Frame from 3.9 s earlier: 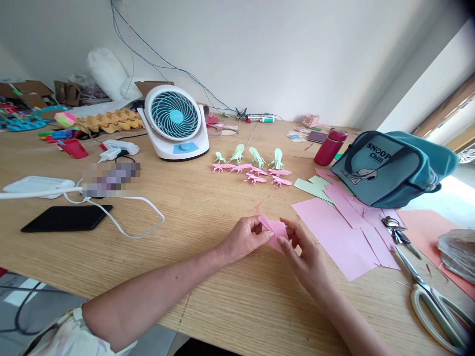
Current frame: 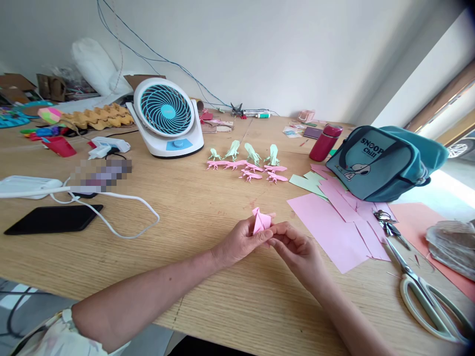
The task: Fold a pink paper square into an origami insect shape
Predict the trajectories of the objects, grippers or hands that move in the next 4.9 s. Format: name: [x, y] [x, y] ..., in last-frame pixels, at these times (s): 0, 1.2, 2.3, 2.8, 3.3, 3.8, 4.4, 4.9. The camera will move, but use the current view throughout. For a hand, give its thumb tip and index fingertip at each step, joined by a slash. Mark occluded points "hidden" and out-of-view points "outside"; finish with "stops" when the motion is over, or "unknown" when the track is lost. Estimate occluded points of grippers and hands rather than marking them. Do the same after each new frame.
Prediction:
folded pink origami paper: [261, 222] [270, 240] [268, 233] [271, 237] [270, 244] [273, 240] [267, 242] [262, 237]
left hand: [277, 234]/[279, 221] [269, 237]/[268, 245] [263, 230]/[267, 229] [266, 234]/[267, 217] [264, 231]/[273, 225] [265, 226]/[264, 228] [267, 225]/[258, 235] [263, 217]/[255, 229]
right hand: [271, 239]/[266, 236] [274, 232]/[275, 228] [280, 228]/[277, 224] [280, 228]/[277, 224] [278, 229]/[274, 228] [278, 232]/[271, 227] [270, 241]/[274, 249] [271, 240]/[275, 252]

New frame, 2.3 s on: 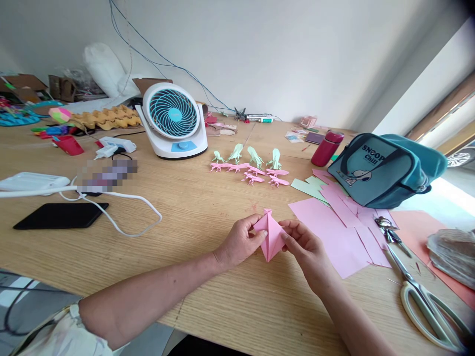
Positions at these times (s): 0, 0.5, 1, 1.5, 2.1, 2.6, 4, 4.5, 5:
folded pink origami paper: [270, 235] [273, 239] [272, 246] [275, 243] [268, 244] [264, 239] [258, 258] [265, 248] [264, 248]
left hand: [265, 233]/[269, 231] [268, 236]/[270, 219] [266, 234]/[275, 227] [267, 228]/[266, 231] [269, 227]/[260, 237] [265, 219]/[257, 231] [259, 245]/[271, 240] [273, 255]/[272, 248] [276, 248]/[277, 248]
right hand: [282, 230]/[279, 226] [282, 230]/[279, 227] [281, 231]/[276, 231] [280, 234]/[274, 230] [271, 244]/[275, 251] [273, 242]/[276, 254] [282, 249]/[275, 251] [284, 245]/[278, 247] [282, 246]/[280, 250]

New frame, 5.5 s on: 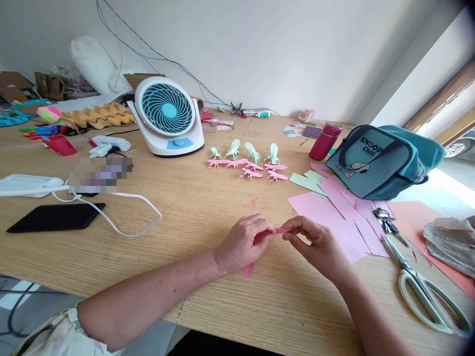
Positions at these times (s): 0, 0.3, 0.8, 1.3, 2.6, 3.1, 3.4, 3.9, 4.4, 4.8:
folded pink origami paper: [262, 238] [263, 238] [262, 237] [262, 235] [262, 236] [260, 241] [259, 248] [264, 255] stops
left hand: [273, 235]/[278, 237] [277, 236]/[278, 237] [276, 233]/[285, 234] [276, 233]/[284, 233] [274, 234]/[279, 229] [276, 237]/[276, 237] [277, 239]/[276, 236] [278, 243]/[275, 240] [278, 242]/[274, 240] [281, 245]/[273, 241]
right hand: [286, 234]/[281, 233] [281, 236]/[279, 231] [280, 233]/[280, 233] [280, 233]/[279, 233] [280, 233]/[280, 234] [283, 234]/[283, 238] [284, 237]/[284, 239] [284, 242]/[284, 244] [280, 242]/[278, 244] [279, 242]/[279, 247]

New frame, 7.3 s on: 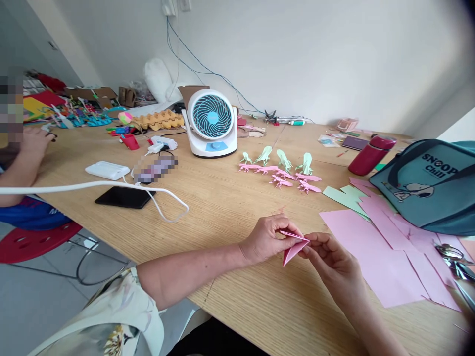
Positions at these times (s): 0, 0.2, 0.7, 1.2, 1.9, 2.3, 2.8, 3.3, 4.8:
folded pink origami paper: [294, 246] [294, 246] [297, 249] [302, 243] [305, 239] [301, 239] [300, 243] [304, 245] [294, 261]
left hand: [304, 242]/[303, 240] [304, 242]/[302, 242] [310, 250]/[305, 245] [302, 241]/[311, 241] [303, 234]/[307, 230] [301, 234]/[304, 233] [305, 239]/[303, 241] [305, 240]/[301, 244] [303, 245]/[296, 249]
right hand: [305, 249]/[304, 240] [305, 249]/[303, 239] [310, 246]/[307, 245] [314, 242]/[315, 245] [317, 239]/[318, 241] [313, 240]/[311, 243] [310, 244]/[305, 247] [312, 244]/[307, 245] [301, 252]/[309, 269]

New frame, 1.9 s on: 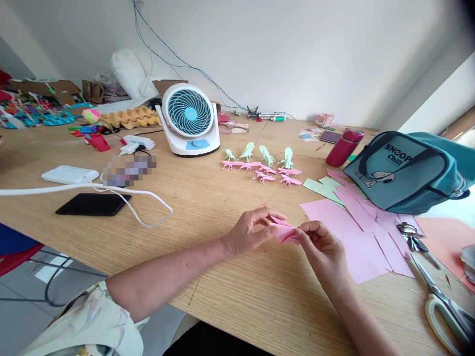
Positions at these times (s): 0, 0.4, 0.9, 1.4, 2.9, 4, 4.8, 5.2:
folded pink origami paper: [285, 231] [281, 231] [281, 235] [284, 237] [276, 254] [273, 257] [272, 252] [271, 251]
left hand: [282, 227]/[287, 222] [282, 227]/[285, 226] [285, 231]/[284, 233] [285, 232]/[282, 236] [284, 237]/[278, 242] [283, 243]/[275, 243] [278, 238]/[271, 240] [278, 238]/[271, 239]
right hand: [297, 230]/[298, 232] [293, 232]/[292, 234] [290, 235]/[286, 238] [291, 236]/[287, 237] [282, 244]/[290, 260] [277, 256]/[290, 268] [279, 250]/[290, 265] [280, 252]/[292, 267]

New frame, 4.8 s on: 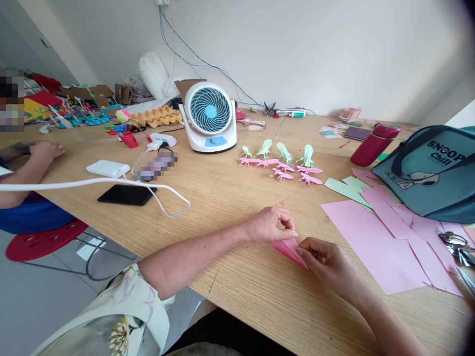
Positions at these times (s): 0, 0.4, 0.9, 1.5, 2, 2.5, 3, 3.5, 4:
folded pink origami paper: [290, 250] [289, 249] [286, 244] [289, 239] [289, 238] [291, 243] [298, 237] [300, 247] [300, 245]
left hand: [298, 237]/[290, 238] [297, 237]/[289, 237] [296, 233]/[286, 234] [299, 227]/[291, 229] [300, 228]/[298, 227] [300, 228]/[294, 231] [303, 221]/[293, 225] [309, 237]/[297, 237] [306, 235]/[292, 236]
right hand: [298, 249]/[310, 265] [300, 251]/[312, 267] [300, 253]/[309, 269] [303, 248]/[321, 266] [302, 247]/[319, 264] [299, 248]/[310, 264] [306, 239]/[319, 259] [307, 237]/[309, 249] [305, 236]/[306, 245]

